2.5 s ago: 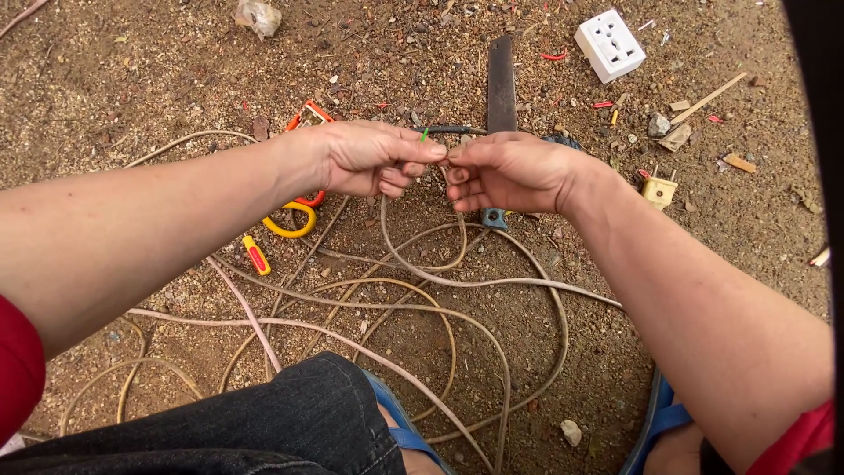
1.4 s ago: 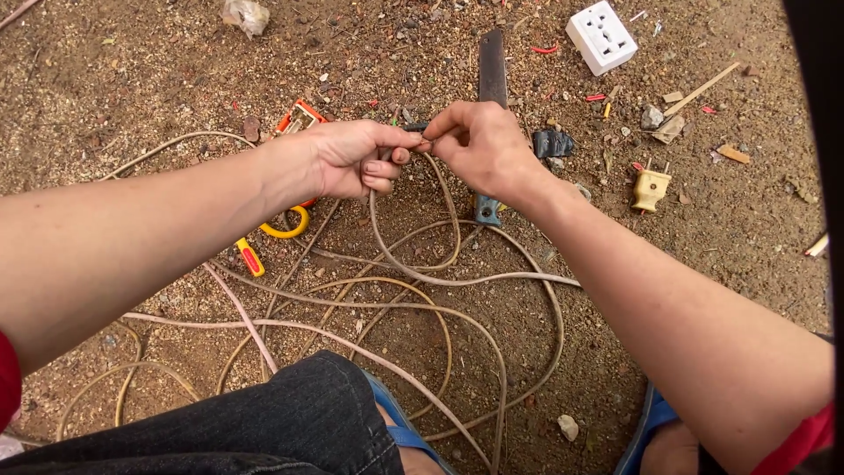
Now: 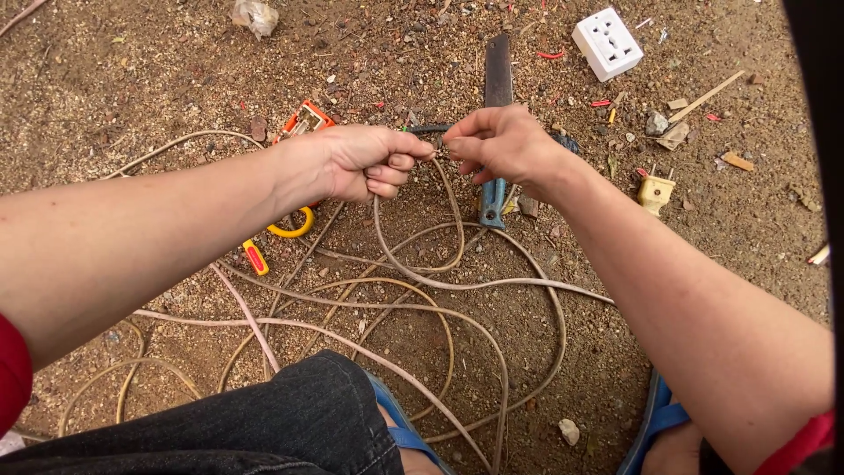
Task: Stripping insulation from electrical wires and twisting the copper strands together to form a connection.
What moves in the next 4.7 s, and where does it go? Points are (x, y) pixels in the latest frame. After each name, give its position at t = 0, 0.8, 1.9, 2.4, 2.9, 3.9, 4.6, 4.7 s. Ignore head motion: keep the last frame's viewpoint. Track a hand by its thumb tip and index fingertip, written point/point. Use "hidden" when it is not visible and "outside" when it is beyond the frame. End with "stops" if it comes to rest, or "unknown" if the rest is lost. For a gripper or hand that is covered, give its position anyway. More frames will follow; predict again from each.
grey cable with red and green cores: (382, 241) (381, 243) (377, 237) (377, 236) (388, 229) (393, 229) stops
left hand: (424, 150)/(420, 153) (429, 159)/(420, 160) (408, 146)/(404, 143) (416, 147)/(413, 148) (397, 107)/(403, 114) (415, 135)/(413, 119) (414, 112)/(418, 97) (418, 106)/(420, 98)
right hand: (453, 148)/(450, 142) (444, 161)/(446, 172) (437, 143)/(432, 144) (430, 147)/(432, 155) (442, 139)/(433, 147) (443, 120)/(447, 116) (431, 122)/(427, 123) (427, 124)/(423, 123)

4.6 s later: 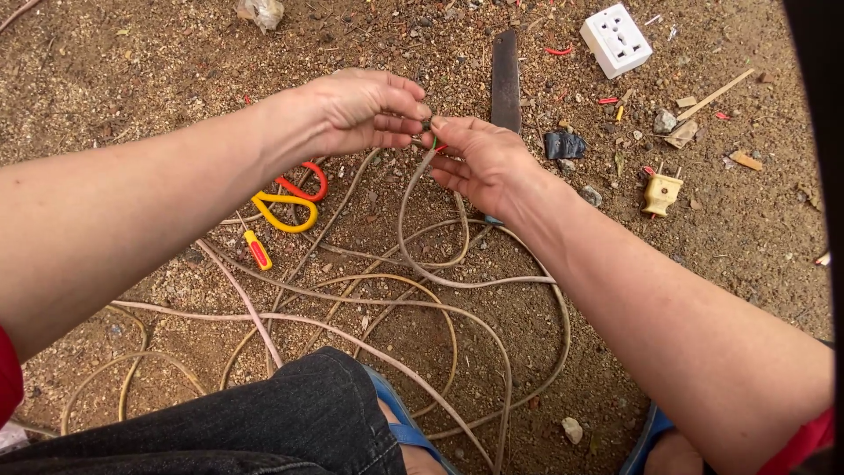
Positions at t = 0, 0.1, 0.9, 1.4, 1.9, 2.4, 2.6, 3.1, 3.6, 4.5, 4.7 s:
grey cable with red and green cores: (401, 234) (400, 234) (410, 242) (412, 245) (414, 247) (414, 251) (413, 250) (413, 248) (404, 246) (414, 247) (417, 247)
left hand: (422, 115)/(426, 100) (426, 109)/(428, 100) (404, 127)/(404, 131) (403, 109)/(412, 84) (406, 130)/(420, 106) (393, 136)/(407, 140) (394, 126)/(407, 121) (401, 137)/(411, 133) (395, 128)/(400, 128) (405, 132)/(397, 131) (404, 134)/(399, 130)
right hand: (439, 125)/(435, 126) (435, 127)/(430, 126) (420, 141)/(423, 139) (422, 142)/(423, 145) (420, 145)/(420, 149) (413, 157)/(419, 160) (412, 159)/(417, 162) (414, 153)/(419, 155) (408, 154)/(405, 156) (414, 153)/(413, 158) (414, 153)/(412, 159)

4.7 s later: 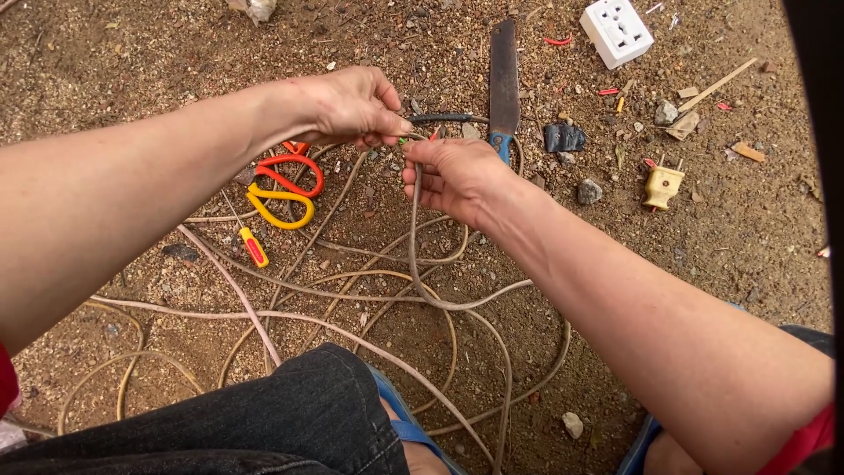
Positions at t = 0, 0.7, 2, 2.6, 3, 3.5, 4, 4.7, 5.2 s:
grey cable with red and green cores: (413, 244) (414, 245) (418, 248) (414, 256) (412, 256) (413, 258) (414, 258) (415, 256) (425, 258)
left hand: (400, 130)/(394, 125) (402, 124)/(411, 128) (386, 125)/(382, 134) (423, 127)/(410, 108) (428, 141)/(416, 107) (403, 106)/(407, 89) (413, 129)/(412, 111) (415, 140)/(407, 116) (412, 141)/(408, 145)
right hand: (410, 149)/(407, 155) (412, 150)/(411, 155) (402, 150)/(399, 156) (392, 167)/(393, 176) (390, 170)/(393, 178) (389, 173)/(389, 181) (392, 173)/(393, 181) (397, 167)/(397, 175) (401, 168)/(403, 178)

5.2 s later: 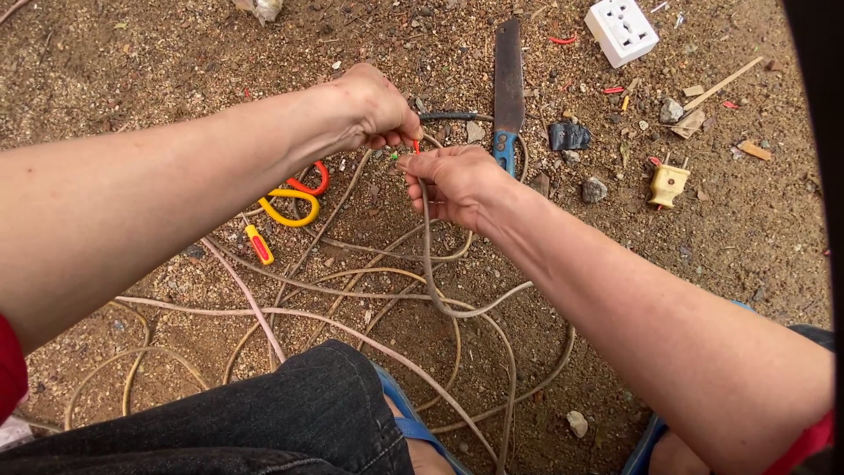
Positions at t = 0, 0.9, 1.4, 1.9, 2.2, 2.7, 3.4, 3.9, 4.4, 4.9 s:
grey cable with red and green cores: (427, 253) (433, 246) (435, 245) (425, 242) (411, 230) (404, 220) (395, 222) (393, 230) stops
large knife with blue handle: (508, 115) (508, 115) (508, 115) (508, 115) (508, 115) (506, 116) (464, 77) (435, 107) (419, 138) (420, 141)
left hand: (415, 137)/(411, 140) (416, 119)/(417, 120) (393, 101)/(397, 93) (446, 130)/(444, 141) (427, 129)/(435, 140) (417, 109)/(429, 103) (397, 126)/(407, 118) (392, 136)/(402, 130) (390, 148)/(402, 148) (395, 144)/(402, 144)
right hand: (403, 163)/(405, 173) (432, 139)/(423, 150) (432, 140)/(427, 152) (448, 132)/(442, 146) (458, 130)/(440, 145) (506, 162)/(531, 113) (451, 113)/(442, 20) (436, 83)/(431, 75) (417, 133)/(410, 118) (418, 134)/(413, 118)

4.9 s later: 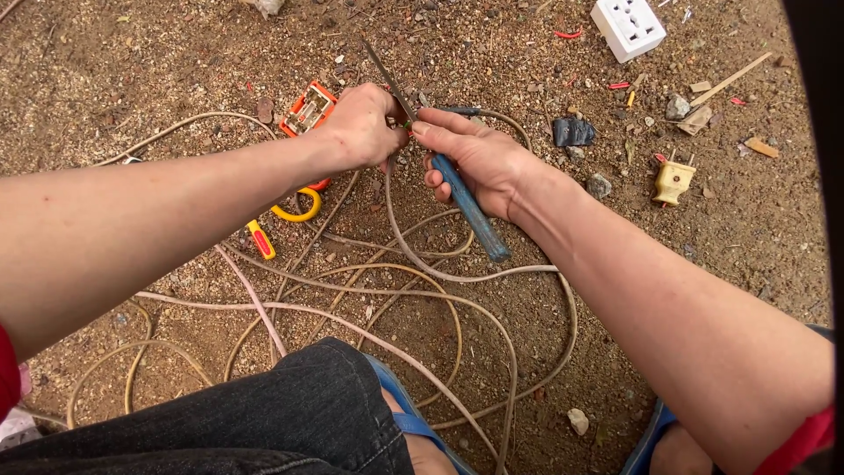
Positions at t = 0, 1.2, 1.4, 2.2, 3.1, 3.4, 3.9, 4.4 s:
grey cable with red and green cores: (394, 230) (391, 232) (392, 235) (387, 240) (391, 225) (406, 225) (422, 228) (424, 225)
large knife with blue handle: (423, 136) (428, 144) (427, 147) (517, 79) (536, 121) stops
scissors with red and yellow handles: (291, 197) (291, 197) (291, 197) (291, 197) (291, 197) (291, 197) (279, 175) (277, 155)
left hand: (398, 140)/(405, 140) (400, 136)/(410, 146) (402, 137)/(414, 147) (404, 141)/(413, 149) (359, 112)/(368, 118) (328, 110)/(339, 124) (280, 184)/(273, 183) (279, 164)/(269, 161)
right hand: (421, 129)/(415, 113) (425, 134)/(417, 121) (425, 138)/(420, 125) (506, 87)/(517, 55) (387, 192)/(385, 208) (379, 202)/(376, 213) (401, 195)/(399, 202) (406, 186)/(402, 195)

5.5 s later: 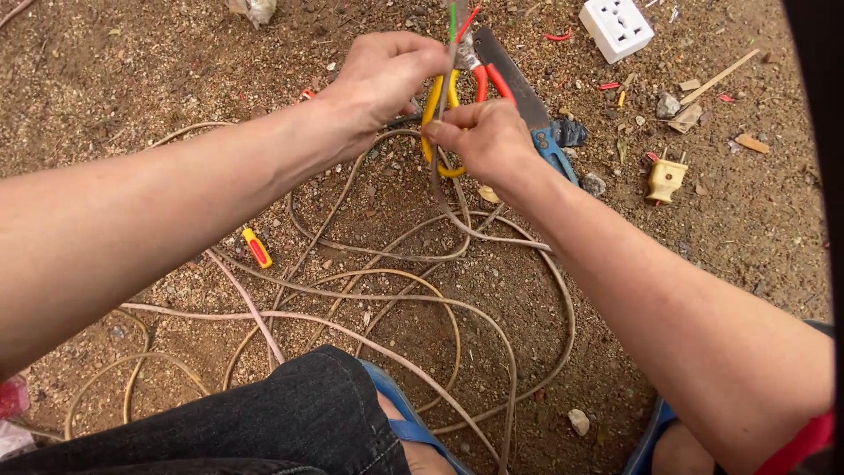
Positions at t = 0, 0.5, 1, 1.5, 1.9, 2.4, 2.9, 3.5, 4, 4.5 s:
grey cable with red and green cores: (442, 202) (415, 193) (401, 194) (394, 207) (393, 209) (392, 211) stops
scissors with red and yellow handles: (464, 73) (501, 79) (451, 103) (436, 123) (436, 122) (436, 120) (435, 123) (431, 127) stops
left hand: (441, 67)/(452, 67) (384, 48)/(406, 54) (369, 75)/(382, 60) (375, 94)/(392, 88) (377, 100)/(390, 97) (378, 103)/(393, 99) (376, 104)/(391, 100) (374, 111)/(389, 106) stops
right hand: (428, 135)/(430, 140) (466, 123)/(510, 107) (434, 111)/(445, 139) (420, 134)/(446, 149) (418, 142)/(443, 148) (419, 139)/(444, 155) (418, 136)/(437, 152) (417, 148)/(437, 161) (416, 157)/(431, 159) (415, 147)/(438, 170)

